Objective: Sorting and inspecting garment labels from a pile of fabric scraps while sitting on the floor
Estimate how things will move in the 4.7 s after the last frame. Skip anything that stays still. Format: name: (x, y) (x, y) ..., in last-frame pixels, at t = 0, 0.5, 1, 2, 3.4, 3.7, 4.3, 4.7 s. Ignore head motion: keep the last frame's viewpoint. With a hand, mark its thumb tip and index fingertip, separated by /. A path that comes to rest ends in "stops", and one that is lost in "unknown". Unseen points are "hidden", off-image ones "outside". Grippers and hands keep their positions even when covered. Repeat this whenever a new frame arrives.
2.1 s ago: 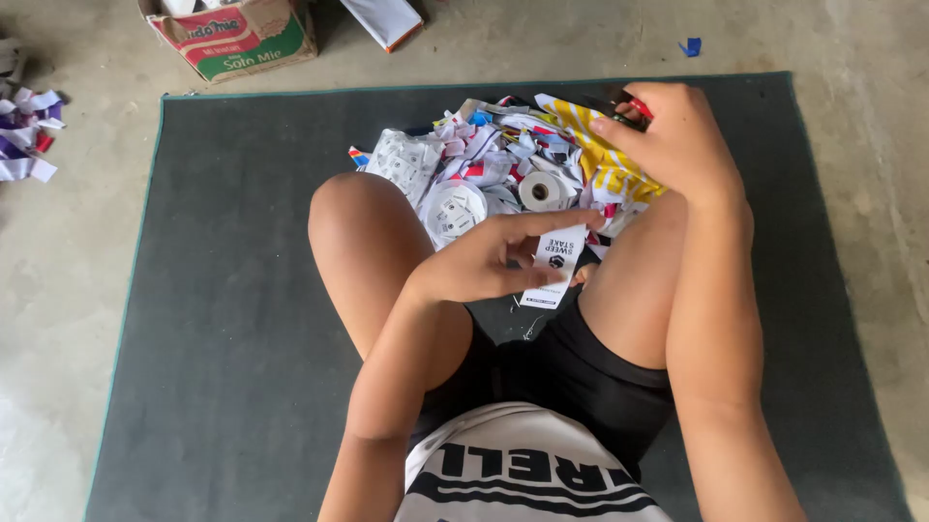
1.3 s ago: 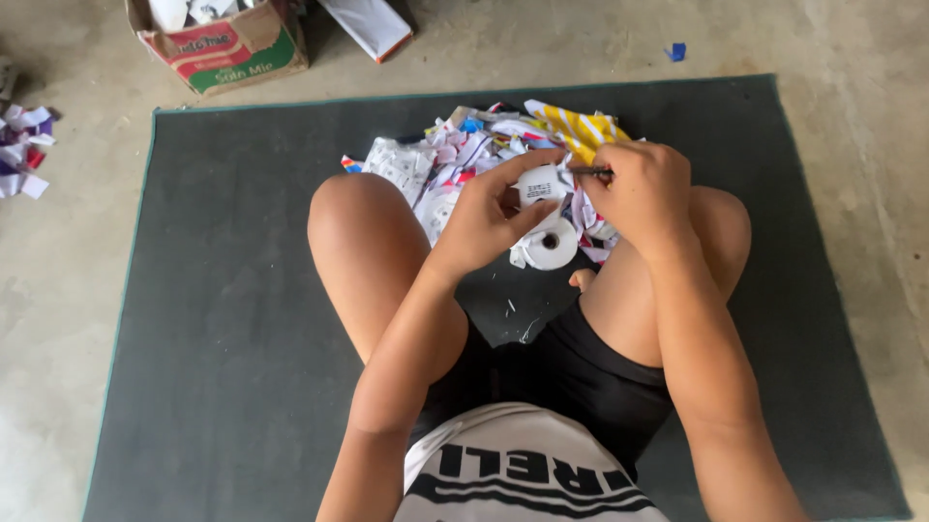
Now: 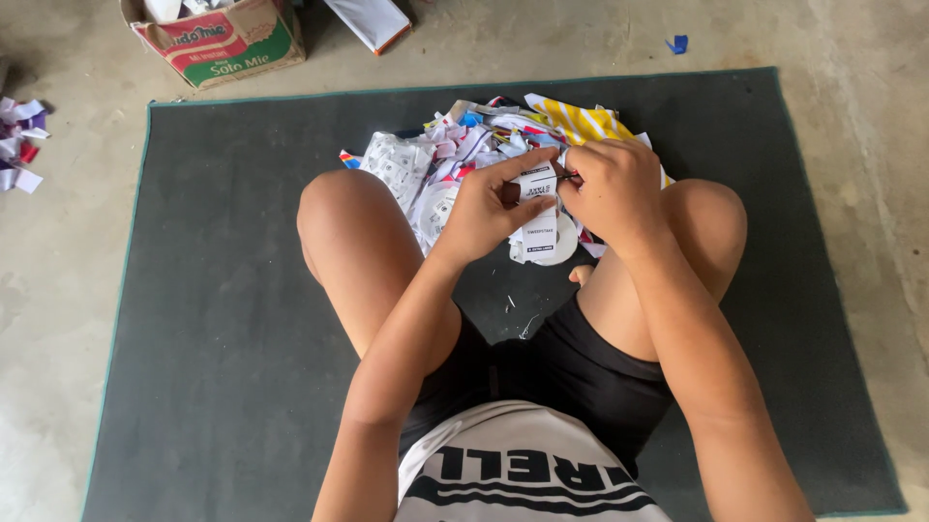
left hand: (543, 202)/(545, 154) (546, 210)/(544, 140) (551, 210)/(547, 126) stops

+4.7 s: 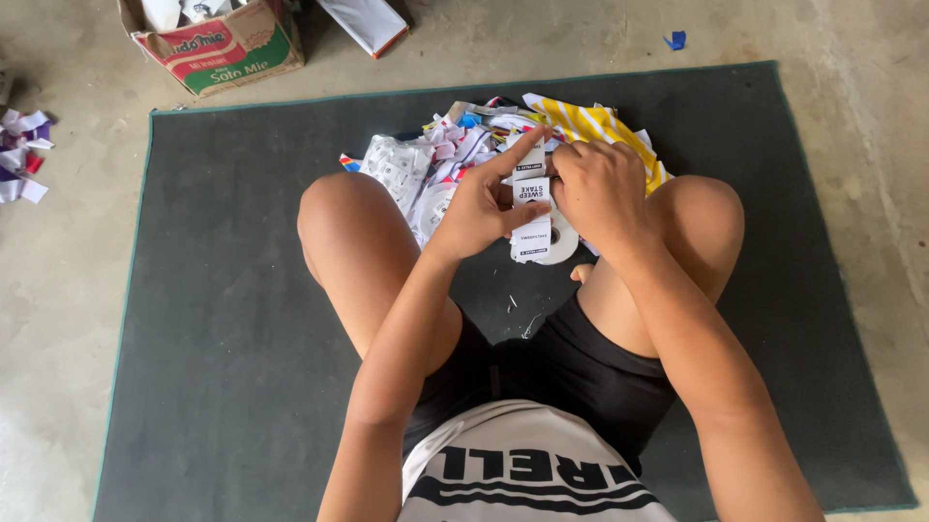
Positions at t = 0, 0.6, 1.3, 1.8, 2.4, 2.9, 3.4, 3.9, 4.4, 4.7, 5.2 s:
red and black thread snips: (555, 177) (557, 167) (558, 143) (622, 114) (630, 119) (629, 125) (623, 125) (550, 156) (539, 182) (538, 182) (556, 170)
white printed label strip: (531, 199) (531, 195) (527, 193) (550, 164) (562, 169) (566, 173) (559, 178) (514, 160) (491, 181) (485, 172) (499, 189)
left hand: (542, 209)/(536, 128) (541, 204)/(533, 123) (537, 213)/(535, 140) (459, 179)/(446, 161) (432, 224)/(436, 234) (427, 226)/(414, 237) (452, 204)/(439, 205) (513, 171)/(494, 127) (490, 179)/(473, 136) (494, 183)/(472, 131) (502, 193)/(494, 151)
right hand: (564, 172)/(565, 176) (559, 166)/(572, 169) (534, 172)/(537, 166) (587, 125)/(598, 123) (598, 129)/(608, 131) (601, 134)/(607, 137) (595, 139)/(601, 138) (523, 172)/(533, 174) (513, 204)/(518, 198) (515, 207)/(519, 186) (539, 182)/(552, 180)

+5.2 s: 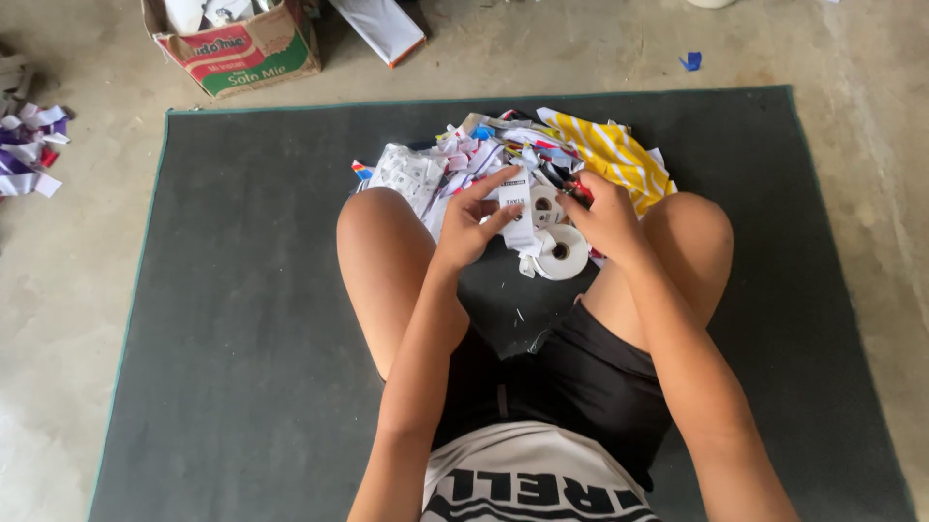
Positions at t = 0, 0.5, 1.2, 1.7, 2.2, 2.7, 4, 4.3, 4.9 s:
red and black thread snips: (573, 188) (555, 199) stops
white printed label strip: (515, 207) (518, 216) (520, 215) (531, 219) (527, 223) (527, 216) (528, 225) stops
left hand: (518, 211)/(513, 169) (523, 212)/(521, 175) (529, 215)/(526, 175) (539, 215)/(538, 176) (535, 220)/(531, 179) (530, 219)/(527, 178) (536, 224)/(535, 185) stops
right hand: (556, 200)/(568, 198) (550, 214)/(562, 206) (549, 218)/(570, 213) (554, 201)/(566, 205) (552, 203)/(564, 206) (556, 205)/(567, 205) (553, 206)/(567, 211) (553, 205)/(568, 212) (560, 199)/(570, 209)

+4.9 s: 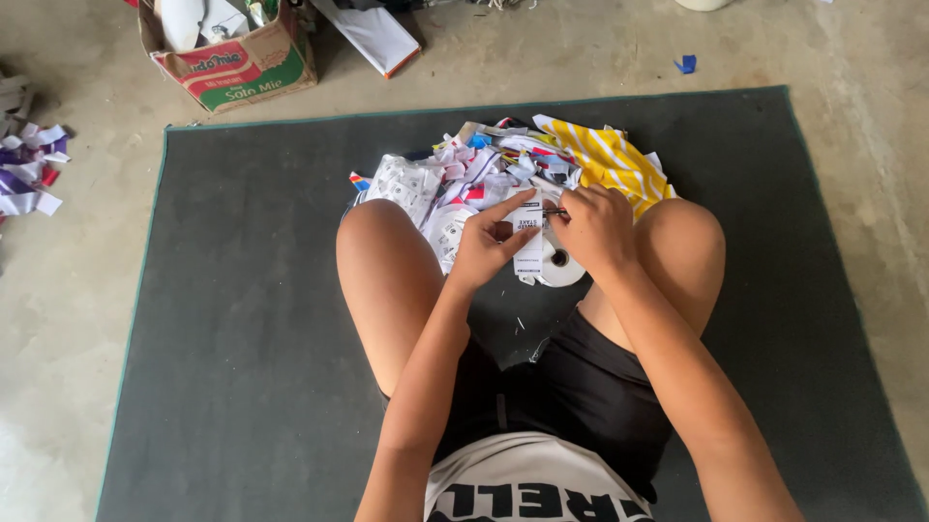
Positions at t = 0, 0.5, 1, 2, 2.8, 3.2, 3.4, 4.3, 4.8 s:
red and black thread snips: (555, 212) (553, 211) (551, 211) (547, 209) (544, 208) (545, 207) (544, 206) (543, 207) (569, 190)
left hand: (532, 230)/(532, 190) (536, 230)/(534, 191) (534, 228)/(532, 191) (533, 229)/(532, 192) (531, 231)/(530, 192) (530, 230)/(529, 192) (531, 231)/(530, 192) (534, 232)/(533, 190) (522, 224)/(515, 178)

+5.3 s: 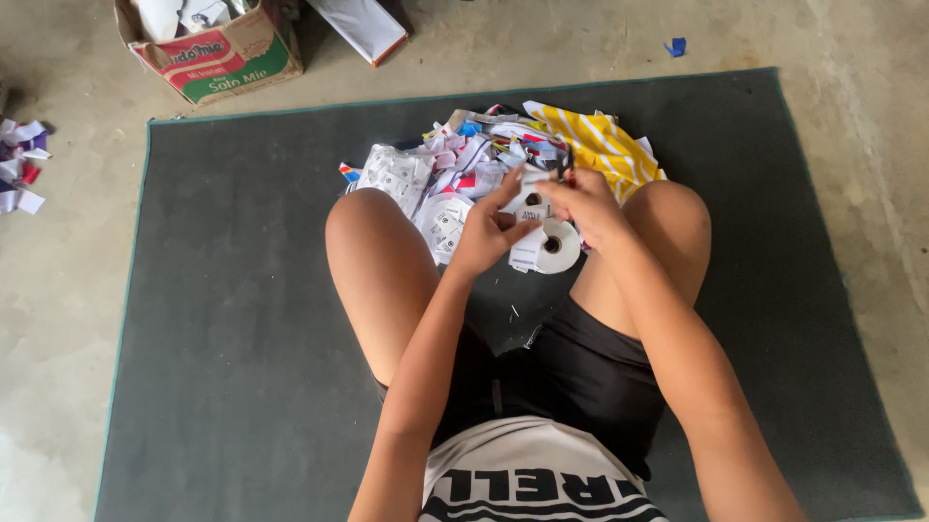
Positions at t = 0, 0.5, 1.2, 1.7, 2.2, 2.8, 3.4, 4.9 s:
red and black thread snips: (563, 168) (633, 157) (642, 155) (635, 161) (626, 159) (560, 206) (574, 210) (605, 197)
white printed label strip: (533, 188) (553, 182) (558, 176) (552, 178) (549, 185) (529, 211) (507, 226) (530, 232)
left hand: (536, 223)/(518, 162) (463, 212)/(457, 199) (433, 217)/(433, 216) (444, 222)/(439, 228) (457, 193)/(448, 191) (531, 236)/(518, 185) (506, 230)/(497, 192) (535, 239)/(531, 204)
right hand: (535, 181)/(552, 192) (597, 160)/(611, 164) (604, 160)/(619, 166) (600, 166)/(613, 168) (593, 167)/(608, 171) (532, 219)/(547, 219) (549, 220)/(566, 224) (597, 209)/(597, 210)

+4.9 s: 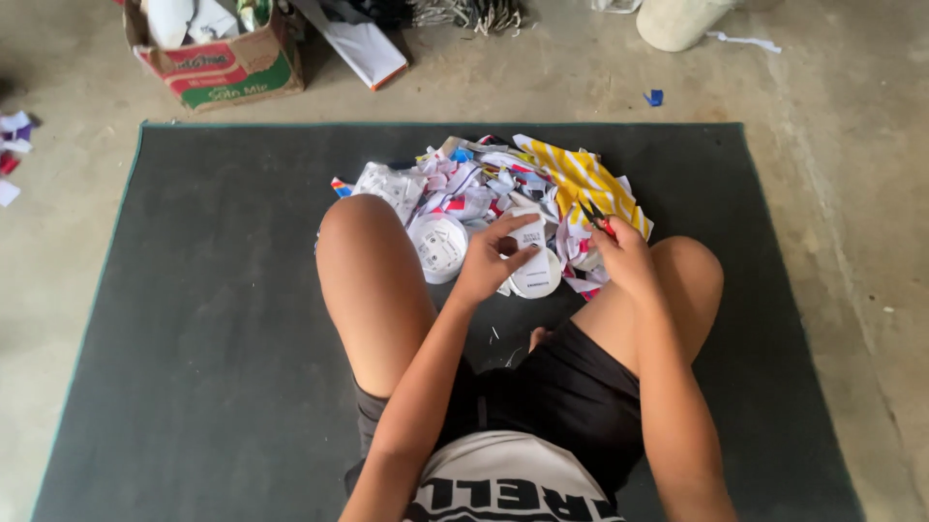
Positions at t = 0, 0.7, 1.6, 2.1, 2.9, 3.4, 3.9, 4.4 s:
red and black thread snips: (598, 220) (593, 220) (579, 230) (584, 212) (589, 206) (570, 215) (550, 223) (567, 222)
left hand: (534, 254)/(532, 220) (523, 246)/(518, 212) (531, 257)/(530, 221) (530, 235)/(527, 185) (538, 243)/(538, 196) (518, 238)/(517, 192) (533, 248)/(533, 203) (539, 246)/(535, 196)
right hand: (590, 231)/(590, 232) (587, 233)/(589, 226) (564, 243)/(574, 231) (564, 216)/(573, 220) (573, 204)/(583, 216) (555, 224)/(575, 226) (562, 223)/(572, 227) (576, 222)/(583, 226)

